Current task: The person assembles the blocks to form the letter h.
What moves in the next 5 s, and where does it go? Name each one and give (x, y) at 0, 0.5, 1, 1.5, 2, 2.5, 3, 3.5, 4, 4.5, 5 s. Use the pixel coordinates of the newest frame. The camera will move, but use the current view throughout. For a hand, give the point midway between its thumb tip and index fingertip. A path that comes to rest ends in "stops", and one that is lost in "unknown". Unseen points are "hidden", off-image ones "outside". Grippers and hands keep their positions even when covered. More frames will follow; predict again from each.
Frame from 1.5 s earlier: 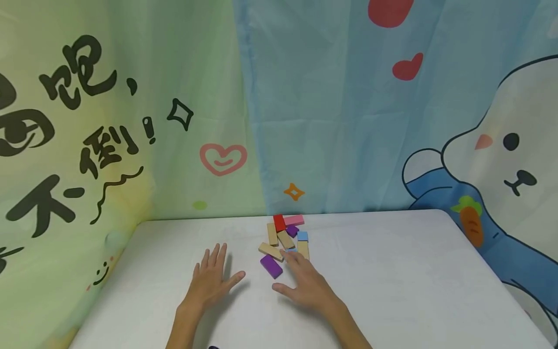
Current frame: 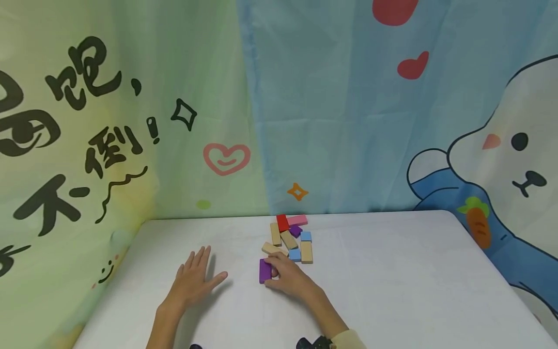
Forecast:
purple rectangular block: (265, 271) (259, 271) (229, 275) (211, 279) (209, 279) (208, 280) (208, 280) (206, 282) (205, 285) stops
left hand: (226, 257) (220, 256) (216, 261) (212, 268) (218, 275) (219, 277) (219, 277) (217, 279) (216, 283) stops
right hand: (272, 268) (267, 265) (238, 269) (220, 277) (233, 260) (268, 240) (295, 233) (306, 238) (309, 246) stops

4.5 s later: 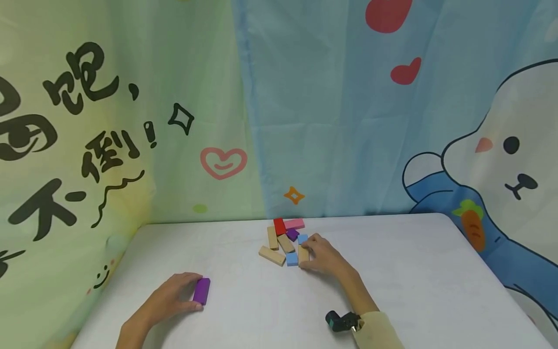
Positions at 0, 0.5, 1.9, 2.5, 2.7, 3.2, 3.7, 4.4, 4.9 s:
plain wooden rectangular block: (303, 255) (304, 255) (259, 258) (213, 266) (212, 268) stops
right hand: (306, 253) (307, 252) (266, 256) (223, 265) (222, 269) (219, 271) (217, 279) (217, 270) (274, 242)

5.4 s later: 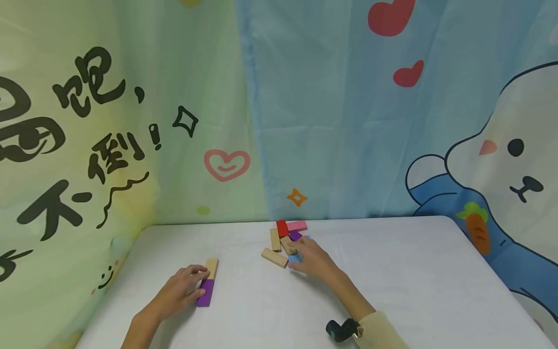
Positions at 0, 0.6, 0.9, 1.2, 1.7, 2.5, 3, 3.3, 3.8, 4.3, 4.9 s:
plain wooden rectangular block: (275, 258) (273, 257) (272, 260) (270, 263) (270, 264) (247, 255) (220, 250) (219, 249) stops
right hand: (295, 252) (287, 259) (284, 263) (279, 268) (274, 262) (252, 253) (228, 248) (227, 248) (231, 252) (230, 248) (232, 254)

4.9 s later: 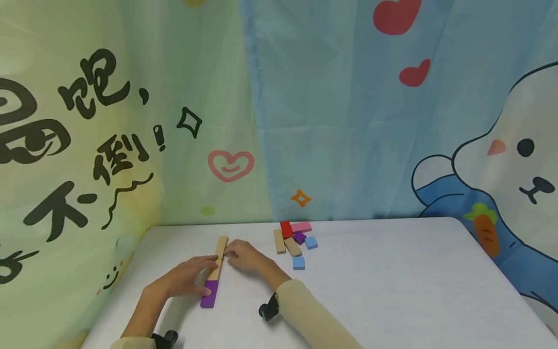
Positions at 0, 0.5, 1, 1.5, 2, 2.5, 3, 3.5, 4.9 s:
left hand: (224, 277) (226, 272) (225, 271) (226, 271) (225, 272) (224, 273) (224, 273) (226, 273) (227, 265)
right hand: (235, 255) (265, 238) (283, 240) (283, 243) (283, 242) (282, 243) (283, 244) (282, 243) (275, 241)

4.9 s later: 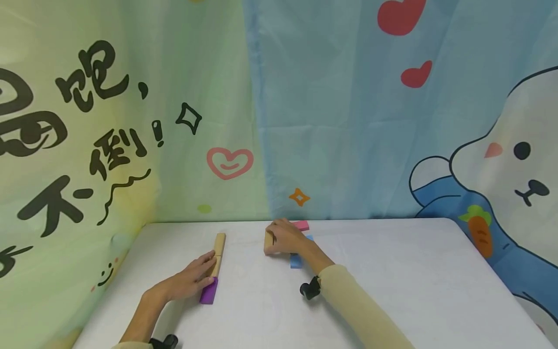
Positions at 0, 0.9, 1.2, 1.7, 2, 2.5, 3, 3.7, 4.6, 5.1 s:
purple rectangular block: (209, 292) (209, 293) (209, 298) (208, 306) (208, 308) hidden hidden (208, 308) stops
plain wooden rectangular block: (216, 267) (216, 269) (216, 273) (215, 280) (215, 281) hidden hidden (216, 281) stops
plain wooden rectangular block: (220, 243) (220, 244) (220, 248) (220, 253) (220, 255) hidden hidden (220, 255) stops
plain wooden rectangular block: (269, 240) (233, 231) (229, 232) (226, 234) (223, 236) (224, 233) stops
left hand: (225, 263) (227, 263) (226, 267) (227, 274) (227, 275) unknown
right hand: (273, 239) (242, 230) (238, 232) (234, 233) (230, 236) (234, 238) (238, 241) (234, 241) (236, 246) (255, 239)

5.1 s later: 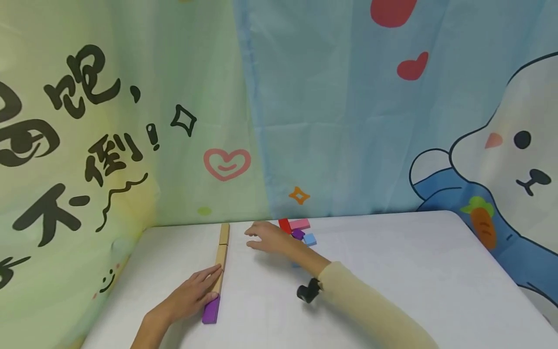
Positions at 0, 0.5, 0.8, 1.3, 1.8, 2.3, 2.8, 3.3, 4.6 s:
light blue square block: (298, 260) (298, 260) (298, 260) (298, 260) (298, 260) (298, 260) (298, 260) (296, 260) (237, 257)
right hand: (255, 240) (318, 268) (317, 265) (307, 260) (306, 260) (306, 261) (305, 259) (303, 252) (245, 255)

